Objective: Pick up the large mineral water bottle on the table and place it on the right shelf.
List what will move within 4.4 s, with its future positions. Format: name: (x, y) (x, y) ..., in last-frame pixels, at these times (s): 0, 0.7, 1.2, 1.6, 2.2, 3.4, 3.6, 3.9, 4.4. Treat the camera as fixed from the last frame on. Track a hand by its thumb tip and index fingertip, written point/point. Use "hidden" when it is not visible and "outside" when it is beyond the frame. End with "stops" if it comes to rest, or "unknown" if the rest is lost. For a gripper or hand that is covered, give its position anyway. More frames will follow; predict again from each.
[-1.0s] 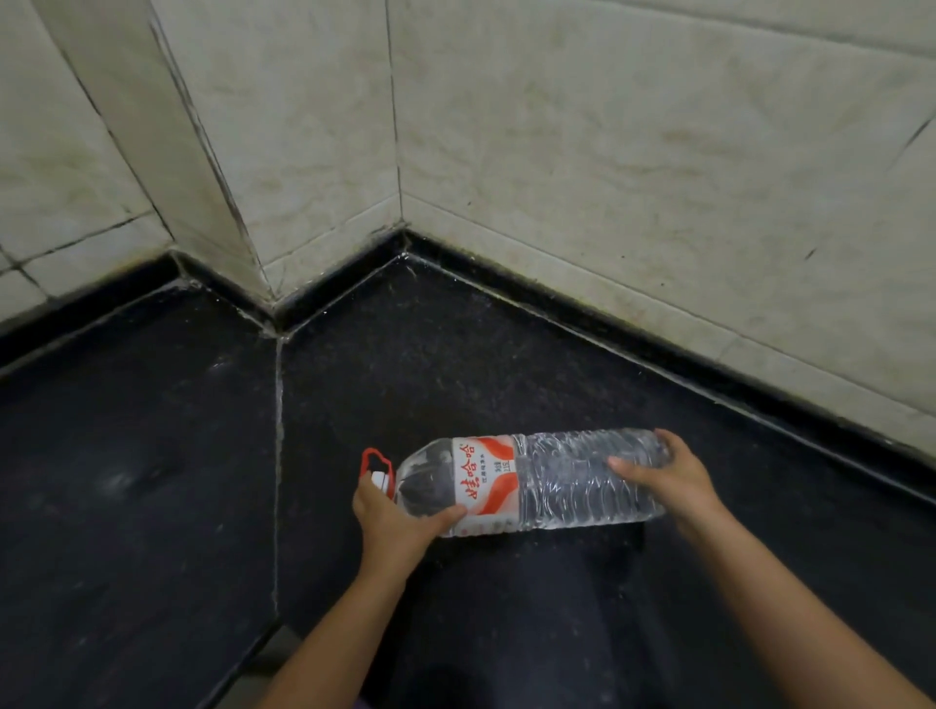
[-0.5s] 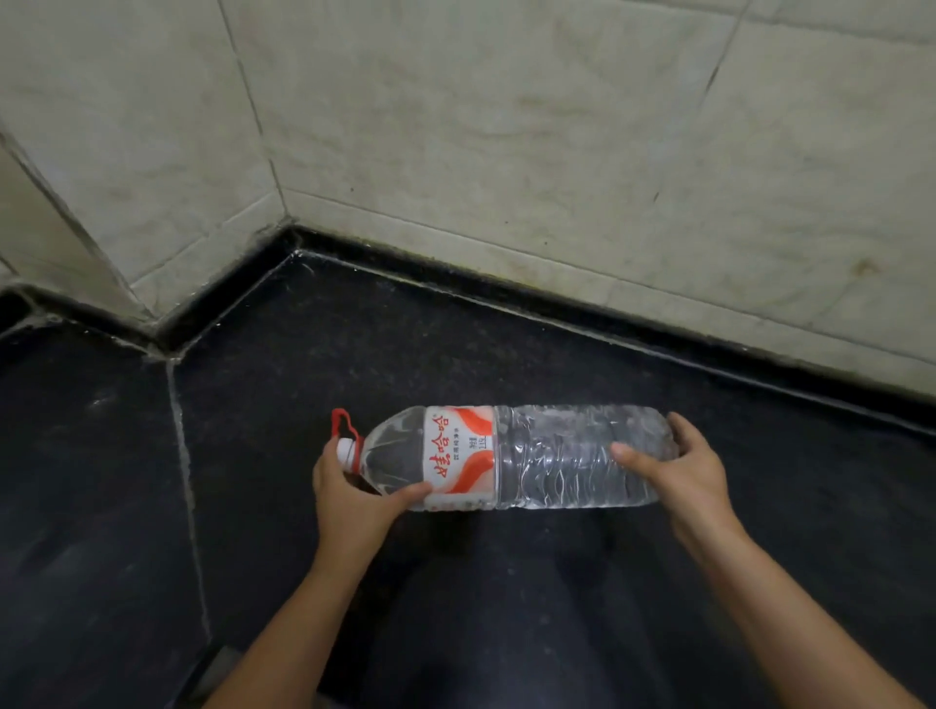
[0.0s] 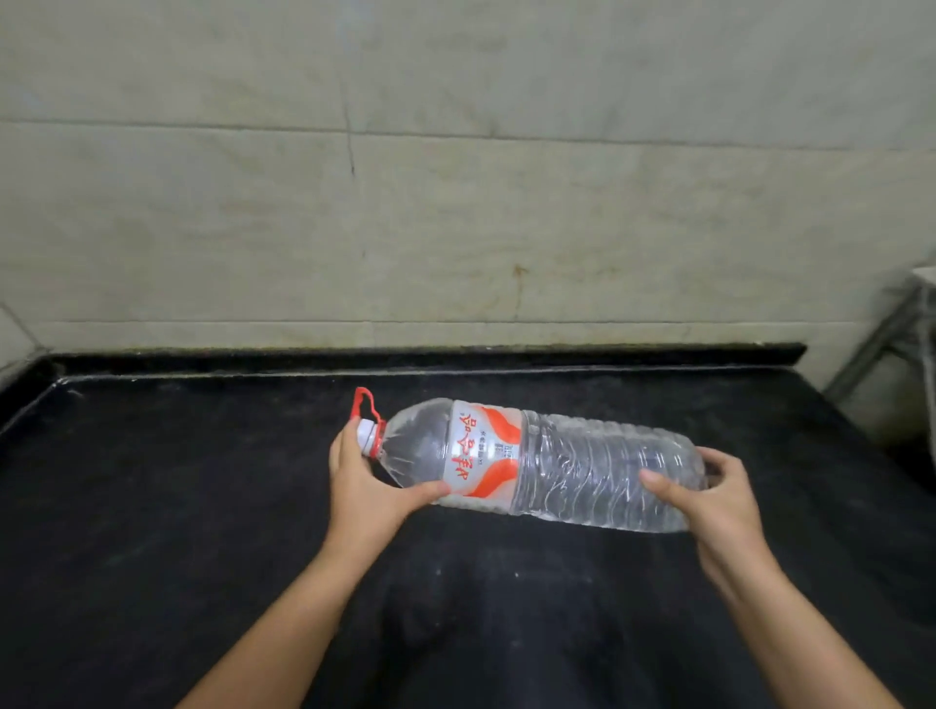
large clear water bottle with red handle: (532, 465) outside outside outside outside outside outside outside outside
left hand: (443, 493)/(375, 417) outside outside outside outside outside outside outside outside
right hand: (634, 477)/(684, 446) outside outside outside outside outside outside outside outside

